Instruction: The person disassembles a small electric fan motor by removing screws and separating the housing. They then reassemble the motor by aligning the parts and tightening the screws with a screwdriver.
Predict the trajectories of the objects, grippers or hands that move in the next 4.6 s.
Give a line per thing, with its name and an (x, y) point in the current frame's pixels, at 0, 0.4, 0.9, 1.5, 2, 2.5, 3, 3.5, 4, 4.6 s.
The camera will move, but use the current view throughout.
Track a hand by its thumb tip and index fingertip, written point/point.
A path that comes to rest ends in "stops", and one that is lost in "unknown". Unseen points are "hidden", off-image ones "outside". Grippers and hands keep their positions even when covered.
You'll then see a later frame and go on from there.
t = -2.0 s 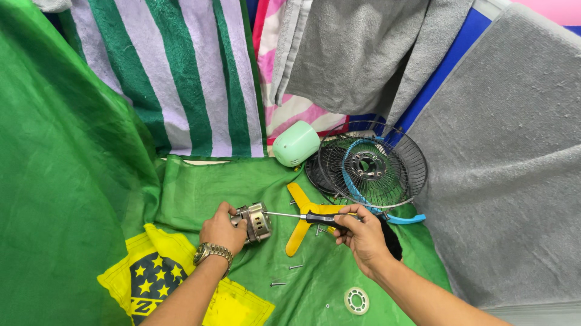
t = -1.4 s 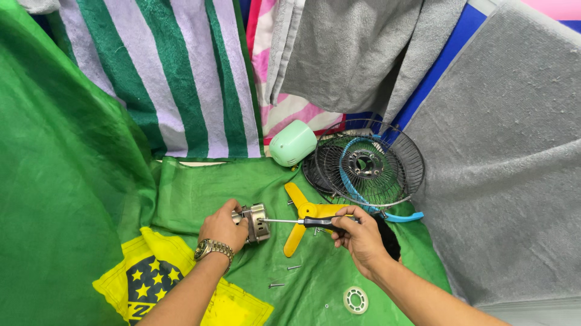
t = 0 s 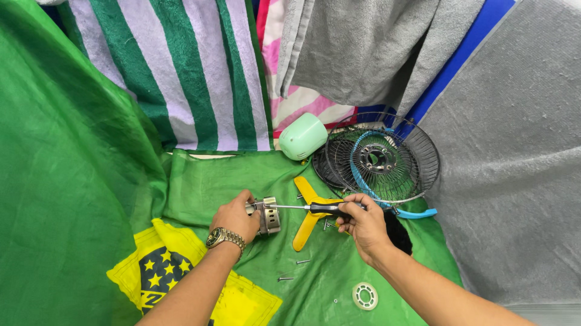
metal fan motor: (262, 216) (261, 216) (261, 218) (260, 218) (260, 220) (257, 227) stops
left hand: (259, 213)/(252, 202) (257, 215)/(250, 202) (257, 217)/(252, 206) (256, 217)/(251, 206) (255, 220)/(249, 208) (252, 225)/(247, 214) stops

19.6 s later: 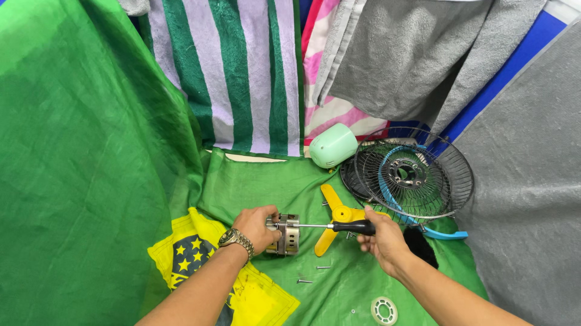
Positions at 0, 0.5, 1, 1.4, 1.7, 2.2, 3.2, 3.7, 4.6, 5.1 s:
right hand: (368, 215)/(365, 218) (367, 219)/(367, 216) (372, 221)/(365, 222) (374, 224)/(370, 218) (375, 221)/(367, 220) (375, 225)/(369, 221) (375, 212)/(367, 217) (376, 223)/(370, 218) (379, 219)/(371, 213) (374, 218)/(367, 221)

